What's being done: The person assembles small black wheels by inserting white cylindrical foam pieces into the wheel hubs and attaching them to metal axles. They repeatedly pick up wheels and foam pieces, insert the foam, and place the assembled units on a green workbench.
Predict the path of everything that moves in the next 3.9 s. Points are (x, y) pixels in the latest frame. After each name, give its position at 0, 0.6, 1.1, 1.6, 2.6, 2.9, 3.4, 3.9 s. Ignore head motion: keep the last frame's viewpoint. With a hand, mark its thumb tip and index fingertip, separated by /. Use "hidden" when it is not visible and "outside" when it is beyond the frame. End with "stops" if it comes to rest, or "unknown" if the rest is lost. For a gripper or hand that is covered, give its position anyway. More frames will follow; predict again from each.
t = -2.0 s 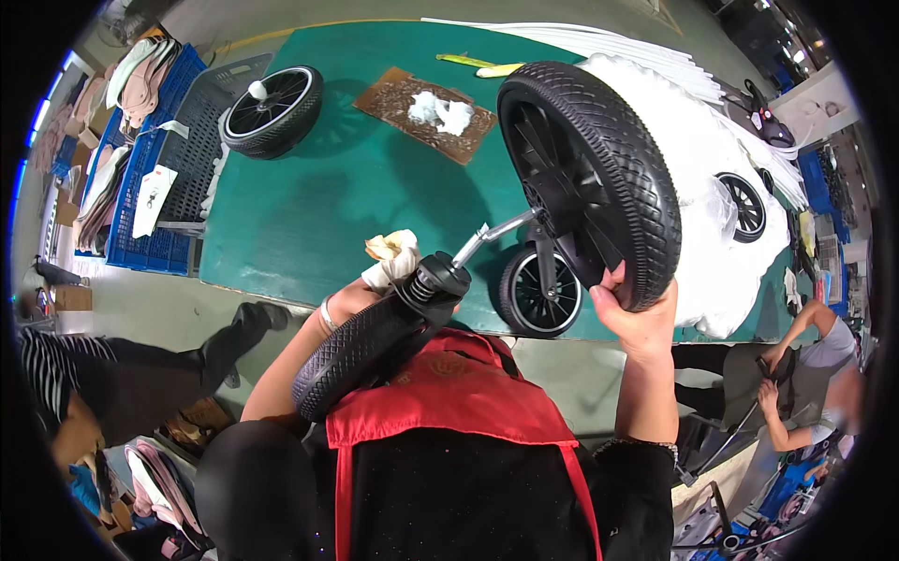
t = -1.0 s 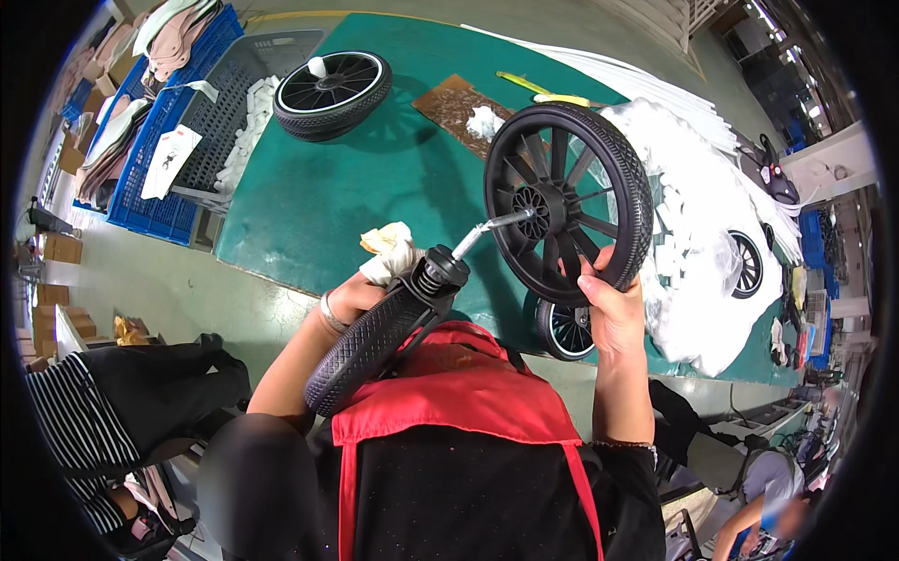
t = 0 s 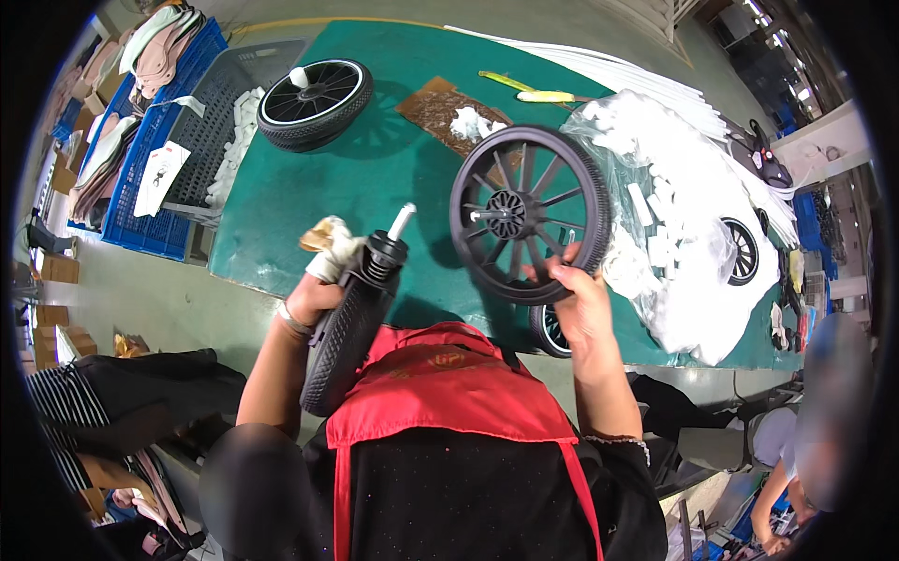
large black spoked wheel: (528, 215) (452, 264) stops
small caster wheel with fork: (350, 323) (320, 270) (334, 265) stops
small caster wheel with fork: (551, 331) (551, 331) (551, 307) (547, 304) (557, 315) (620, 321) (602, 348) (586, 341)
large black spoked wheel: (739, 251) (739, 251) (739, 251) (739, 251) (770, 253) (772, 273) (727, 276) (706, 275)
left hand: (359, 293)/(381, 253) (320, 241)/(306, 211) (405, 314)/(405, 308) (502, 315)/(516, 310) (575, 278)/(547, 263) (641, 308)/(640, 271) (633, 341)/(644, 294) (625, 331)/(628, 289)
right hand: (557, 269)/(567, 254) (521, 331)/(520, 328) (561, 289)/(578, 275) (688, 309)/(696, 305) (760, 266)/(775, 255) (769, 289)/(775, 270) (722, 294)/(713, 284) (701, 308)/(699, 276)

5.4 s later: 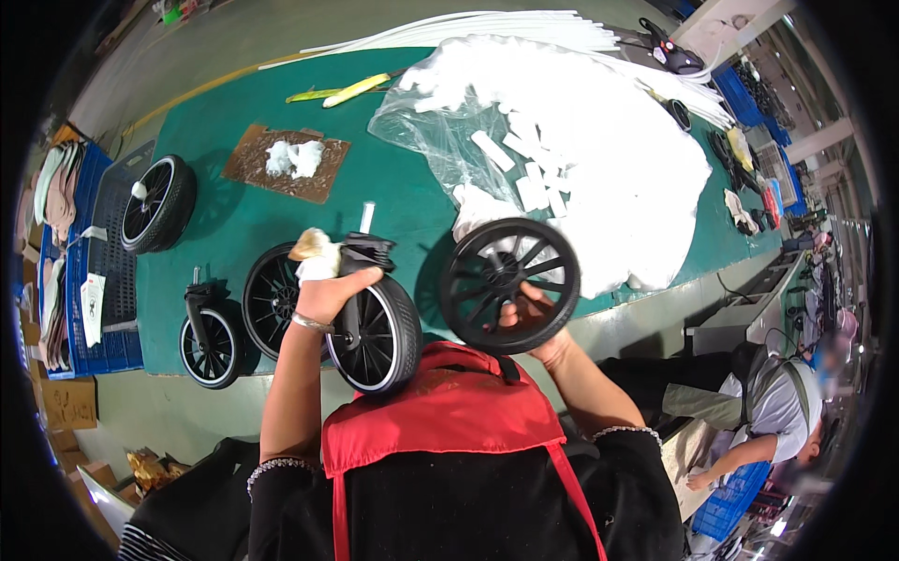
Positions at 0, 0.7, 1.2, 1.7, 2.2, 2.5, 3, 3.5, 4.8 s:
small caster wheel with fork: (372, 323) (392, 311) (399, 308) (410, 287) stops
large black spoked wheel: (510, 285) (496, 257) stops
white foam sleeve: hidden (536, 185) (536, 185) (516, 195) (512, 322) (449, 363) (360, 383) (242, 324) (271, 309)
white foam sleeve: hidden hidden (548, 203) (514, 183) (537, 308) (554, 263) (524, 258) (513, 260) (515, 257)
left hand: (378, 274)/(367, 256) (403, 262)/(362, 252) (388, 262)/(358, 244) (482, 282)/(477, 254) (521, 355)/(502, 311) (453, 375)/(432, 338) (364, 392)/(351, 363) (239, 323)/(236, 317) (281, 310)/(266, 307)
right hand: (527, 282)/(504, 284) (554, 203)/(551, 197) (561, 195)/(550, 179) (520, 204)/(522, 189) (527, 341)/(524, 324) (547, 276)/(554, 262) (523, 260)/(529, 251) (514, 264)/(525, 251) (510, 220)/(520, 216)

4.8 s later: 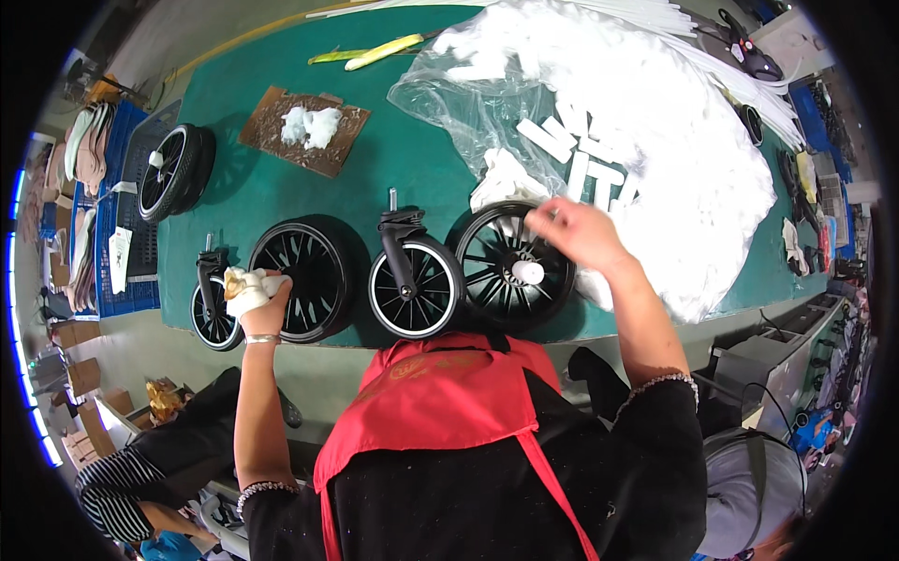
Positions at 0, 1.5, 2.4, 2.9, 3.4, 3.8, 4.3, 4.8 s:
small caster wheel with fork: (214, 307) (214, 307) (214, 307) (214, 307) (214, 307) (214, 307) (228, 308) (191, 366)
small caster wheel with fork: (414, 280) (324, 369) (368, 433) (373, 418) (390, 302) stops
white foam sleeve: hidden (516, 219) (469, 328) (455, 329) (383, 207) (391, 200) stops
white foam sleeve: hidden hidden hidden hidden (597, 130) (573, 115) (487, 127) (240, 283)
left hand: (287, 283)/(273, 278) (311, 342)/(374, 268) (370, 414)/(418, 351) (377, 391)/(422, 319) (398, 262)/(360, 248) (332, 279)/(314, 265) (233, 264)/(202, 262) (182, 350)/(220, 301)
right hand: (535, 224)/(550, 218) (509, 245)/(499, 207) (472, 352)/(453, 325) (461, 344)/(433, 313) (600, 150)/(601, 138) (573, 123)/(581, 109) (477, 136)/(487, 127) (229, 300)/(225, 275)

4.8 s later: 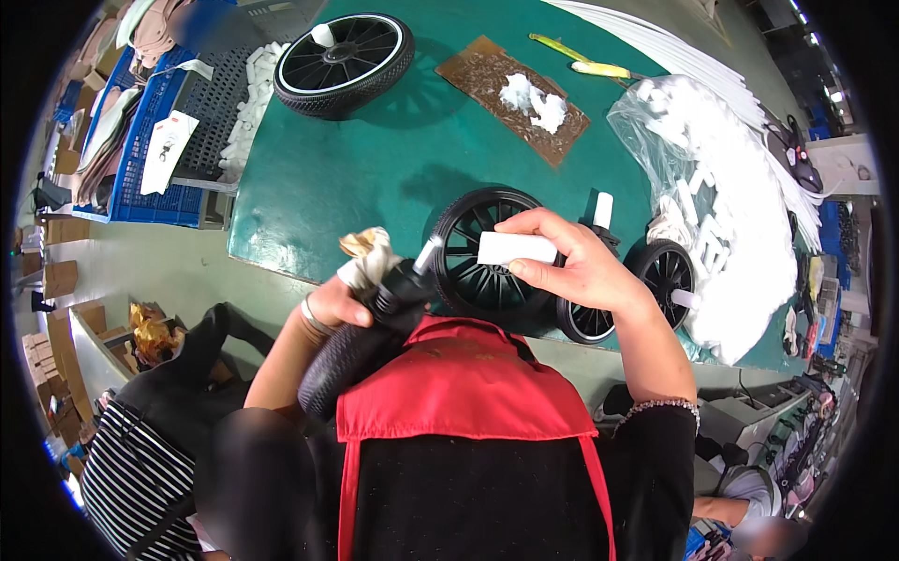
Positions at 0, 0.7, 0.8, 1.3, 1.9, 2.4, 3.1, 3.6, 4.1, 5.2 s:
large black spoked wheel: (489, 252) (489, 252) (489, 252) (489, 252) (489, 252) (489, 252) (489, 252) (515, 249) (540, 271) (419, 335)
small caster wheel with fork: (362, 339) (366, 360) (365, 365) (314, 302) (311, 223) (274, 231) stops
small caster wheel with fork: (587, 311) (587, 311) (587, 311) (587, 311) (597, 297) (514, 249) (382, 256) stops
large black spoked wheel: (663, 285) (663, 285) (663, 285) (663, 285) (663, 285) (663, 285) (658, 286) (654, 294) (638, 304) (408, 406)
white foam sleeve: (519, 256) (519, 256) (519, 256) (519, 256) (519, 256) (519, 256) (519, 256) (538, 248) (592, 260) (372, 327)
white foam sleeve: (684, 299) (684, 299) (684, 299) (684, 299) (684, 299) (684, 299) (684, 296) (674, 287) (595, 338) hidden
white foam sleeve: (603, 210) (603, 210) (603, 210) (603, 210) (608, 216) (490, 75) (377, 156) stops
white foam sleeve: (515, 248) (487, 294) (476, 306) (368, 213) (280, 149) (296, 144) stops
left hand: (370, 316)/(414, 255) (396, 353)/(451, 311) (393, 360)/(451, 312) (332, 273)/(344, 232) (323, 228)/(280, 199) (344, 258)/(303, 222) (443, 294)/(430, 265) (480, 281)/(459, 278) (521, 302)/(518, 297) (379, 364)/(381, 356)
right hand: (517, 267)/(508, 234) (485, 312)/(473, 286) (472, 327)/(463, 301) (489, 288)/(501, 250) (598, 260)/(614, 256) (528, 175)/(515, 164) (659, 314)/(675, 314) (665, 330)/(665, 322) (617, 370)/(643, 347) (445, 474)/(451, 441)

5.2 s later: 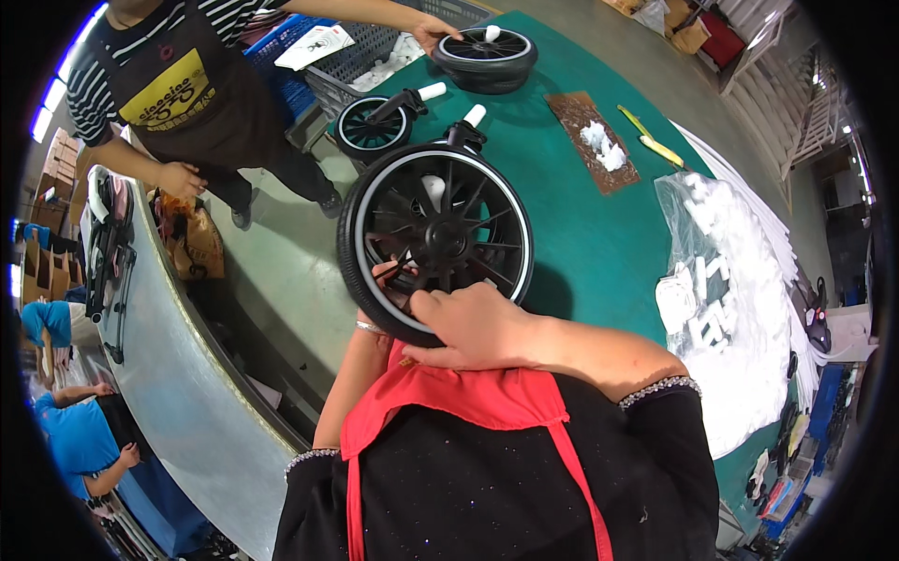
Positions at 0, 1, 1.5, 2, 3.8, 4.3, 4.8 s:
large black spoked wheel: (447, 252) (529, 271) (565, 197) (491, 71) hidden hidden hidden
large black spoked wheel: (435, 238) (542, 246) (561, 148) (475, 36) hidden hidden hidden
white foam sleeve: (434, 188) (536, 221) (573, 120) (485, 19) hidden hidden hidden
left hand: (397, 264)/(401, 260) (487, 285)/(496, 288) (497, 179)/(515, 187) (447, 67)/(456, 72) (500, 447)/(502, 450) (455, 413)/(455, 419) (468, 424)/(469, 427)
right hand: (415, 354)/(442, 316) (500, 328)/(520, 296) (656, 245)/(667, 229) (584, 275)/(589, 271) (462, 459)/(458, 459) (409, 423)/(404, 424) (413, 443)/(413, 448)

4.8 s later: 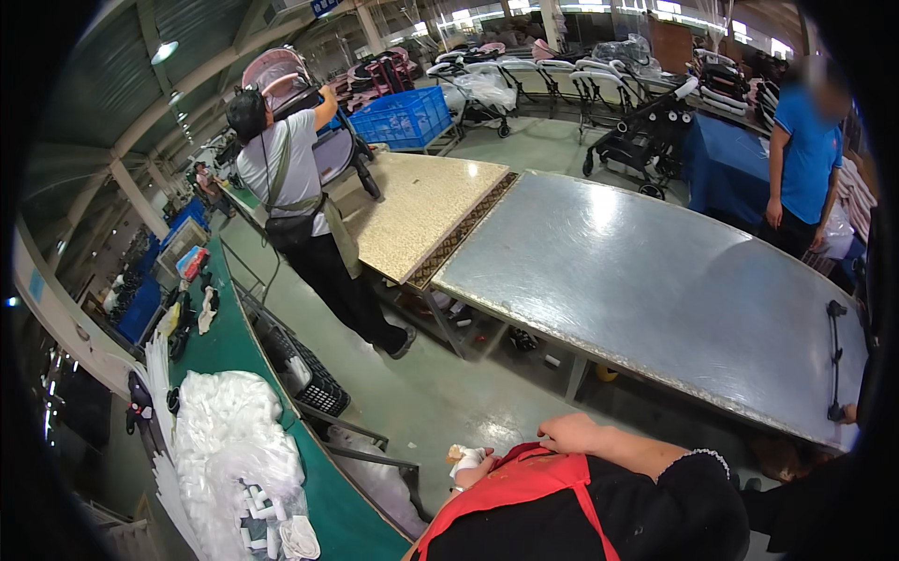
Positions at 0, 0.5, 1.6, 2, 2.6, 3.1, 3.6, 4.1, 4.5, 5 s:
black and pink stroller seat: (288, 95) (288, 95) (288, 95) (288, 95) (288, 95) (288, 95) (288, 95) (716, 233) (742, 242) (788, 289)
left hand: (494, 457)/(493, 449) (502, 472)/(501, 471) (518, 476)/(514, 473) (516, 475)/(512, 472) (524, 478)/(518, 474) (517, 490)/(510, 484) (515, 480)/(516, 472) (544, 470)/(537, 467) (561, 453)/(554, 448) (574, 446)/(564, 442)
right hand: (542, 446)/(542, 436) (560, 443)/(561, 437) (792, 452)/(753, 467) (781, 491)/(748, 495) (771, 499)/(737, 517) (580, 435)/(565, 448) (618, 390)/(611, 394) (656, 354)/(668, 360) (715, 380)/(721, 395) (743, 416)/(752, 418)

